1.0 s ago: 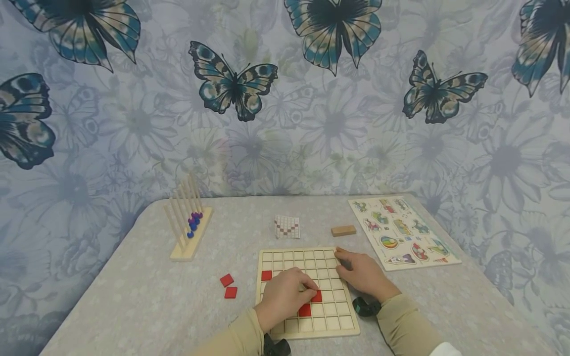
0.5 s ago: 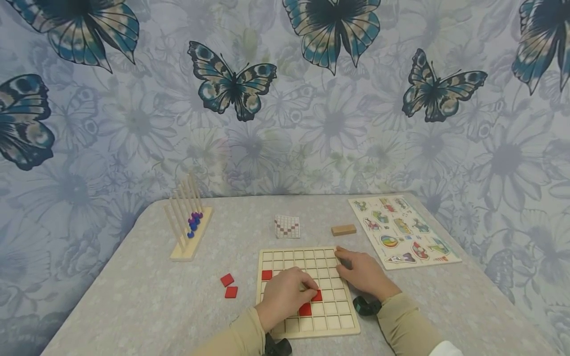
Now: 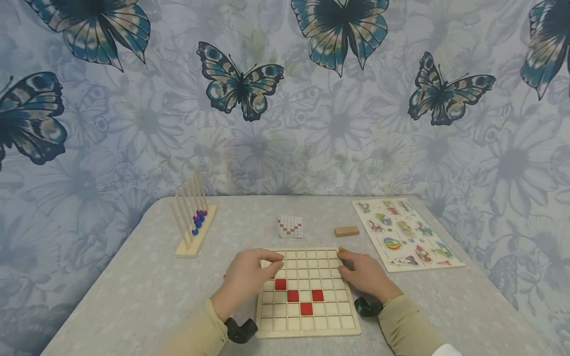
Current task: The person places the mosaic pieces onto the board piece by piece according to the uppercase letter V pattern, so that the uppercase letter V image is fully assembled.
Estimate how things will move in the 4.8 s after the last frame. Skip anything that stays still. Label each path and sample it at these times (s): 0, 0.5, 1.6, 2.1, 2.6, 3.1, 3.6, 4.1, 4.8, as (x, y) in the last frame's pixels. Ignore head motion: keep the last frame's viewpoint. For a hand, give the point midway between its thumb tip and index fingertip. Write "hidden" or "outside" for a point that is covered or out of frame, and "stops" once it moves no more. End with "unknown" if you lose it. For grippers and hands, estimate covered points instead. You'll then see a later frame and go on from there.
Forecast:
red square mosaic tile: (224, 277) (224, 277) (230, 277) (229, 278) (229, 277) (230, 277) (231, 275) (242, 272) (297, 272)
left hand: (276, 262) (216, 265) (223, 277) (220, 275) (220, 274) (220, 273) (222, 273) (233, 268) (287, 267)

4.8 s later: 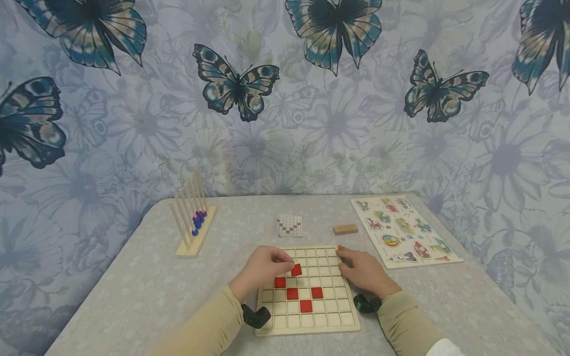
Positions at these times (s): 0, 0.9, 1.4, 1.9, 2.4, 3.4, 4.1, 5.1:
red square mosaic tile: (296, 270) (327, 279) stops
left hand: (286, 265) (318, 273) (318, 277) (304, 272) (231, 270) (225, 289) (223, 283) (224, 281)

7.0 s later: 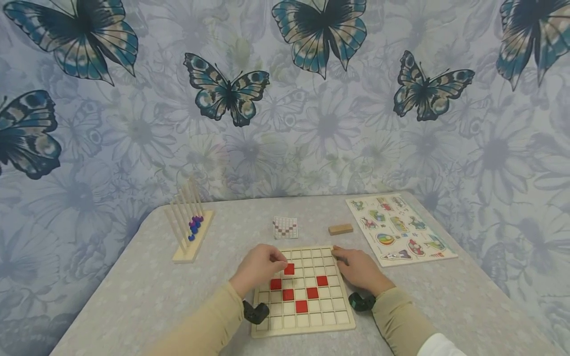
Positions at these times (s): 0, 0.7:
red square mosaic tile: (289, 269) (330, 268)
left hand: (280, 265) (320, 263)

